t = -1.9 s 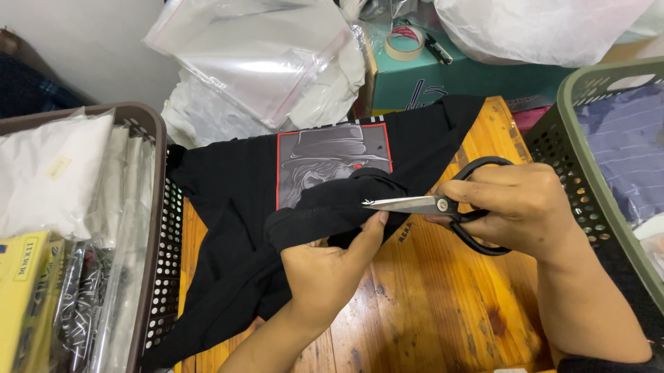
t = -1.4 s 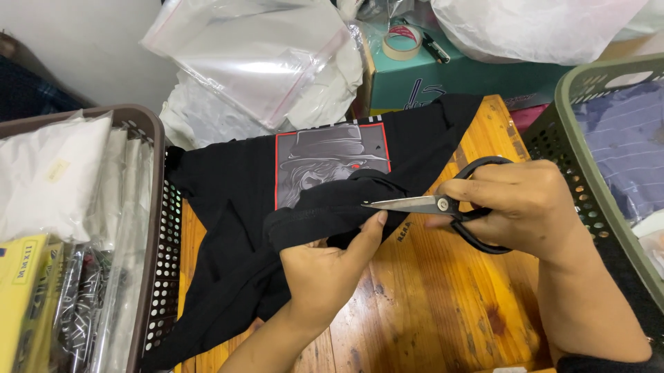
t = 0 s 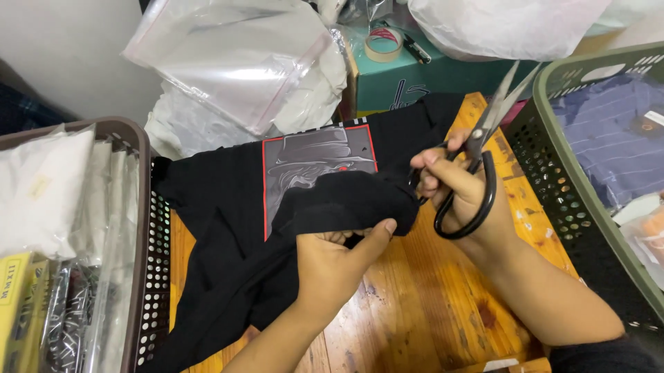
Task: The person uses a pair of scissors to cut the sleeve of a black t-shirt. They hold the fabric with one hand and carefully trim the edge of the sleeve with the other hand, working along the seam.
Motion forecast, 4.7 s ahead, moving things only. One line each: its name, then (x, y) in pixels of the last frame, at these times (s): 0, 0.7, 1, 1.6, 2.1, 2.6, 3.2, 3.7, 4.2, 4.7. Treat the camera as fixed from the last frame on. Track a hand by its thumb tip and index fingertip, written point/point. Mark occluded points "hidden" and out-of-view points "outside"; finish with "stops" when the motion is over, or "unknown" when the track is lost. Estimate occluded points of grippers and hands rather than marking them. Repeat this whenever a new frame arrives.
black-handled scissors: (476, 138) (450, 167) (457, 154) (437, 194) (423, 198) (420, 199) stops
left hand: (390, 221)/(383, 223) (377, 208)/(385, 214) (331, 189)/(363, 205) (346, 205)/(350, 205) (343, 208)/(333, 206) (344, 213)/(335, 208) (346, 214)/(337, 212) (345, 213)/(337, 211) (349, 216)/(339, 205) (350, 214)/(336, 200)
right hand: (429, 156)/(452, 148) (398, 207)/(430, 180) (409, 184)/(425, 133) (412, 215)/(426, 175) (402, 217)/(415, 179) (402, 214)/(410, 181) (402, 216)/(412, 181) (403, 213)/(411, 183) (406, 225)/(415, 186) (402, 222)/(411, 193)

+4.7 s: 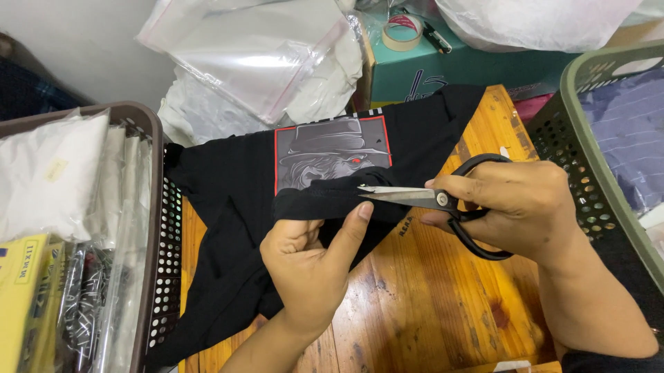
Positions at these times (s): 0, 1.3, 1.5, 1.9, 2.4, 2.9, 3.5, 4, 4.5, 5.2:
black-handled scissors: (442, 199) (437, 196) (438, 197) (438, 197) (438, 197) (439, 197) (439, 196) (439, 198) (456, 198) (443, 203)
left hand: (368, 208)/(354, 193) (360, 210)/(355, 213) (362, 212)/(356, 213) (362, 212)/(356, 210) (363, 211)/(357, 209) (363, 210)/(356, 205) (363, 209)/(357, 208) (365, 210)/(358, 201) (363, 217)/(353, 210) (367, 217)/(354, 206)
right hand: (420, 218)/(432, 188) (419, 204)/(430, 185) (418, 201)/(431, 185) (422, 207)/(429, 191) (423, 200)/(429, 190) (435, 186)/(430, 188) (442, 178)/(431, 189) (420, 214)/(425, 193) (435, 238)/(442, 196) (417, 215)/(434, 193)

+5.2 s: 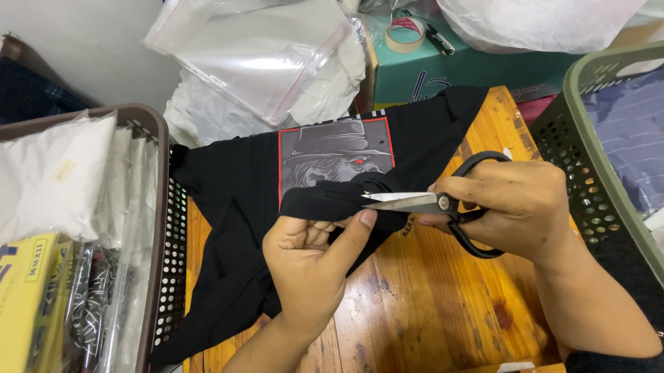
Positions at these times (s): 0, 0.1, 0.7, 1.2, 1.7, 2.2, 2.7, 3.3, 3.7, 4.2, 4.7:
black-handled scissors: (444, 203) (444, 204) (441, 205) (440, 205) (454, 194) (443, 155) (446, 159) (476, 157) (496, 158) (503, 159) (487, 155)
left hand: (369, 216)/(356, 206) (369, 218)/(357, 211) (369, 217)/(356, 206) (367, 215)/(357, 206) (369, 215)/(359, 213) (371, 209)/(353, 184) (356, 200)/(344, 174) (379, 206)/(327, 150) (370, 202)/(321, 149) (396, 217)/(294, 152) (395, 214)/(329, 149)
right hand: (418, 215)/(435, 193) (418, 214)/(433, 192) (418, 208)/(433, 194) (423, 203)/(435, 196) (430, 228)/(448, 192) (443, 197)/(427, 168) (402, 199)/(428, 173) (414, 197)/(448, 166) (424, 194)/(466, 168) (434, 194)/(470, 164) (425, 198)/(456, 164)

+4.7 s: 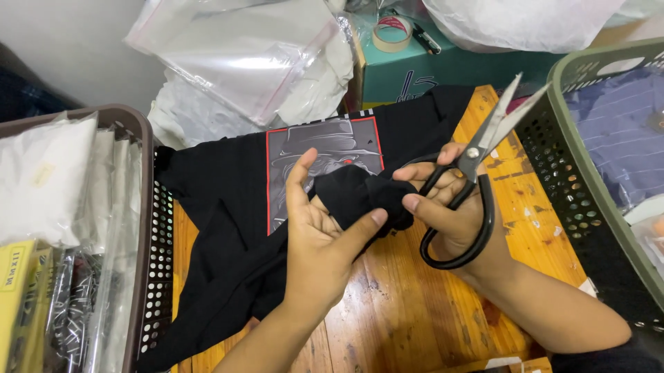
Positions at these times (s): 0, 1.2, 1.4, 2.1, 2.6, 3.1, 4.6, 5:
black-handled scissors: (471, 155) (479, 187) (459, 190) (447, 216) (450, 191) (433, 200) (427, 200) (426, 197)
left hand: (381, 215)/(314, 151) (348, 200)/(333, 156) (359, 199)/(345, 161) (366, 213)/(315, 192) (347, 221)/(280, 215) (356, 223)/(295, 213) (349, 220)/(285, 216) (345, 216)/(285, 218)
right hand: (411, 198)/(441, 164) (408, 213)/(450, 187) (403, 212)/(433, 185) (397, 232)/(425, 213) (412, 218)/(425, 166) (405, 208)/(418, 184) (438, 169)/(425, 188) (437, 167)/(423, 183)

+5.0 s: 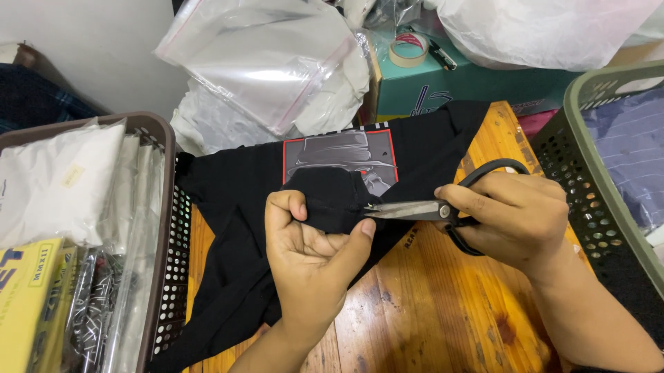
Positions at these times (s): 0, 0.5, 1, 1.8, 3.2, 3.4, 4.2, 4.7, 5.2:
black-handled scissors: (444, 210) (442, 209) (439, 208) (439, 208) (443, 214) (443, 214) (440, 214) (463, 185) (403, 209)
left hand: (365, 226)/(306, 226) (363, 225)/(312, 223) (363, 225)/(312, 223) (365, 225)/(312, 224) (363, 226)/(317, 233) (361, 225)/(316, 232) (361, 224)/(319, 234) (362, 219)/(311, 215) (353, 224)/(326, 216)
right hand: (456, 181)/(441, 196) (425, 210)/(438, 191) (446, 184)/(440, 198) (439, 187)/(439, 199) (449, 190)/(445, 204) (452, 188)/(446, 204) (441, 195)/(444, 209) (434, 236)/(442, 189) (377, 239)/(392, 217)

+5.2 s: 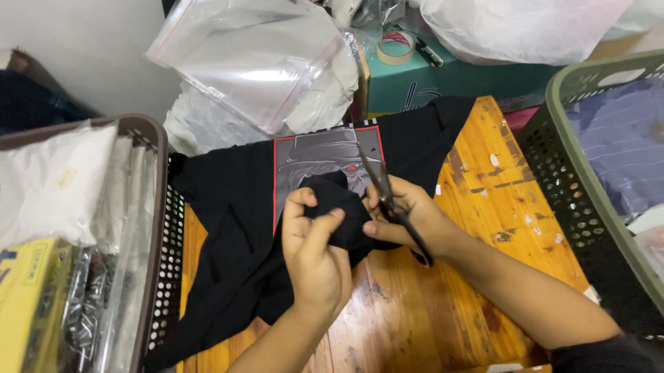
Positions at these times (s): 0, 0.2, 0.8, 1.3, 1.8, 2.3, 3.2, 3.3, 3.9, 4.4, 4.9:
black-handled scissors: (387, 200) (380, 201) (340, 243) (436, 272) (439, 293) (498, 292) (495, 300) (491, 300) (477, 298) (472, 233) (385, 173)
black t-shirt with monkey print: (290, 207) (289, 225) (290, 251) (282, 262) (286, 277) (304, 268) (294, 281) (291, 283) (287, 300) (289, 269) (281, 215)
left hand: (338, 214)/(311, 208) (290, 237)/(269, 240) (296, 347)/(278, 333) outside/(268, 358) outside/(256, 355) (307, 350)/(276, 324) outside outside outside (334, 302)/(321, 302) (261, 233)/(248, 241)
right hand: (363, 230)/(376, 208) (358, 232)/(371, 206) (318, 267)/(341, 238) (402, 284)/(419, 276) (407, 314)/(426, 300) (469, 298)/(484, 290) (458, 318)/(472, 305) (453, 316)/(472, 303) (447, 320)/(461, 307) (446, 271)/(447, 245) (364, 217)/(365, 192)

